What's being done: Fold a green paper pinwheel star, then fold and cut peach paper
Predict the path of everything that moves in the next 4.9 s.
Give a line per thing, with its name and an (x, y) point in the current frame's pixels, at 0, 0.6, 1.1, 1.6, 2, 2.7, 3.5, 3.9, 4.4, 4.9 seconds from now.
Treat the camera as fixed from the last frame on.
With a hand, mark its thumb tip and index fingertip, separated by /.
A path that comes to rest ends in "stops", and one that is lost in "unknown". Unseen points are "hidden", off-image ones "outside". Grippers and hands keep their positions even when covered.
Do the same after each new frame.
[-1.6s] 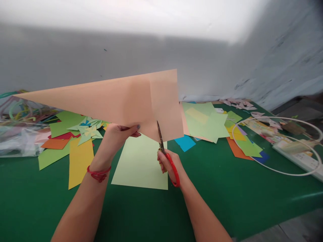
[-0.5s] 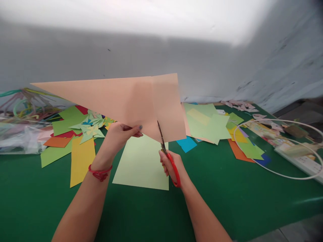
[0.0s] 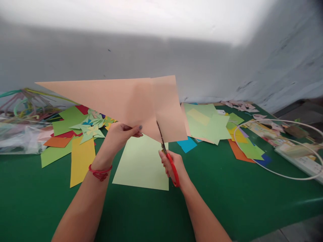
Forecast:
large peach paper sheet: (126, 104) (125, 102) (124, 102) (128, 102) (130, 104) (133, 109) (131, 110) (129, 109) (135, 110) (128, 108)
left hand: (142, 126)/(141, 133) (142, 126)/(141, 133) (141, 127)/(141, 133) (144, 125)/(144, 129) (144, 126)/(145, 131) (149, 132)/(148, 139) stops
right hand: (159, 151)/(165, 163) (159, 152)/(170, 161) (157, 154)/(164, 159) (160, 151)/(160, 160) (161, 150)/(161, 159) (162, 149)/(160, 158) (161, 151)/(161, 158) (162, 152)/(162, 159) stops

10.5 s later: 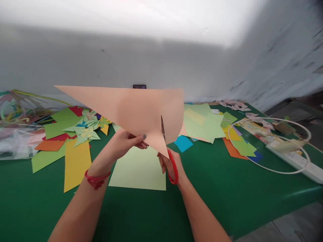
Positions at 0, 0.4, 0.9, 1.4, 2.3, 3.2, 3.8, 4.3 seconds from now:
large peach paper sheet: (133, 112) (134, 113) (133, 113) (130, 112) (127, 115) (136, 119) stops
scissors with red and yellow handles: (169, 151) (169, 151) (169, 151) (167, 148) (163, 160) (172, 171) stops
left hand: (148, 136)/(148, 142) (149, 137)/(148, 142) (149, 136)/(147, 142) (146, 134)/(146, 128) (134, 125)/(133, 132) (141, 132)/(140, 139) (141, 132)/(139, 141) (139, 132)/(137, 141)
right hand: (159, 151)/(159, 158) (159, 150)/(160, 157) (160, 152)/(161, 159) (160, 156)/(168, 161) (156, 155)/(158, 154) (161, 153)/(159, 157) stops

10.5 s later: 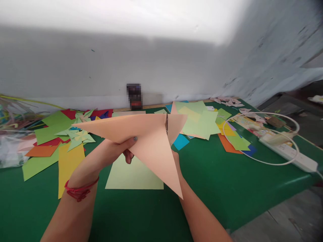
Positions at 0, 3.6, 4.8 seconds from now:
scissors with red and yellow handles: (167, 124) (167, 141) (185, 143)
left hand: (138, 140)/(134, 152) (135, 139)/(129, 148) (133, 142)/(132, 141)
right hand: (160, 155)/(163, 158) (162, 142)/(164, 152) (162, 145)/(165, 136)

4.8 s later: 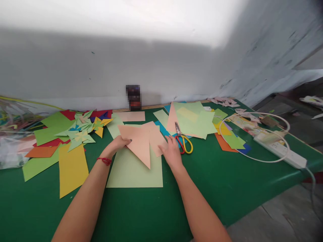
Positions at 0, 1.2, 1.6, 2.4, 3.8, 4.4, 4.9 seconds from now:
large peach paper sheet: (139, 141) (135, 146) (140, 150) (145, 138) (146, 150) (144, 162) (144, 164)
peach paper strip: (156, 138) (185, 134) stops
left hand: (133, 142)/(131, 141) (132, 149)/(131, 146) (112, 151)/(113, 151) (109, 150)/(98, 143) (122, 161)/(126, 162) (146, 179)/(148, 158) (150, 182)/(154, 162)
right hand: (161, 145)/(164, 136) (153, 147)/(150, 149) (153, 155)/(163, 159) (161, 145)/(160, 145) (162, 144)/(164, 149) (161, 151)/(159, 148) (149, 151)/(149, 143)

